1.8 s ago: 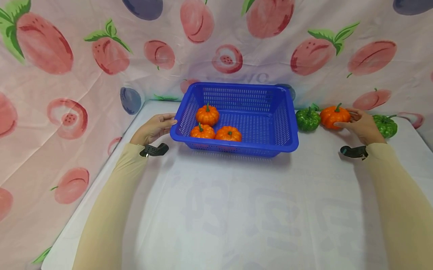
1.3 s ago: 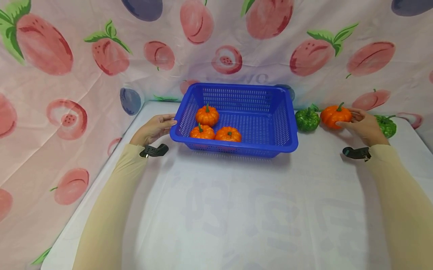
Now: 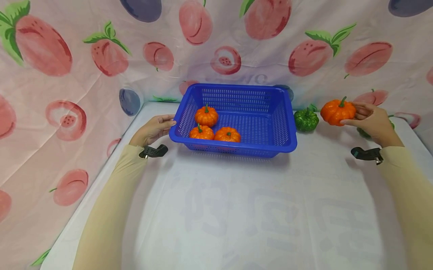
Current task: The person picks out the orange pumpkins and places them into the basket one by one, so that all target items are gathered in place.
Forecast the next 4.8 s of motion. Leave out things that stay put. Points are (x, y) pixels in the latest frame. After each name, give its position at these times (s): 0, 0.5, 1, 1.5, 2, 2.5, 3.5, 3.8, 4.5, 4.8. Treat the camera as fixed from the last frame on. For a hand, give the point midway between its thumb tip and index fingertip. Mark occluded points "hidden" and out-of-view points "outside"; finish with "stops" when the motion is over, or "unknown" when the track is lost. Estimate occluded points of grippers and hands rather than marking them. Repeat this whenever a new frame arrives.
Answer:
small orange pumpkin: (338, 113) (337, 110) (335, 107) (328, 103) (318, 100) (308, 97) (281, 93) (277, 92) (268, 95) (263, 96)
right hand: (345, 110) (345, 109) (341, 105) (335, 101) (325, 99) (314, 95) (287, 90) (282, 90) (272, 91) (266, 93)

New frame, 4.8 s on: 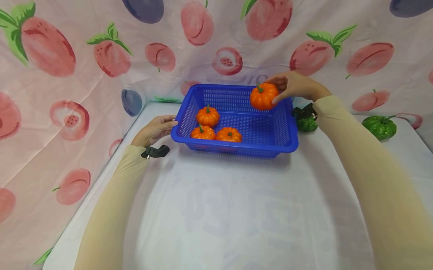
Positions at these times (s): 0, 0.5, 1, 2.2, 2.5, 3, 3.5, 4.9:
small orange pumpkin: (265, 97) (257, 99) (249, 101) (239, 109) (236, 110) (235, 113) (235, 116) (234, 117)
right hand: (268, 93) (260, 96) (253, 97) (241, 105) (239, 107) unknown

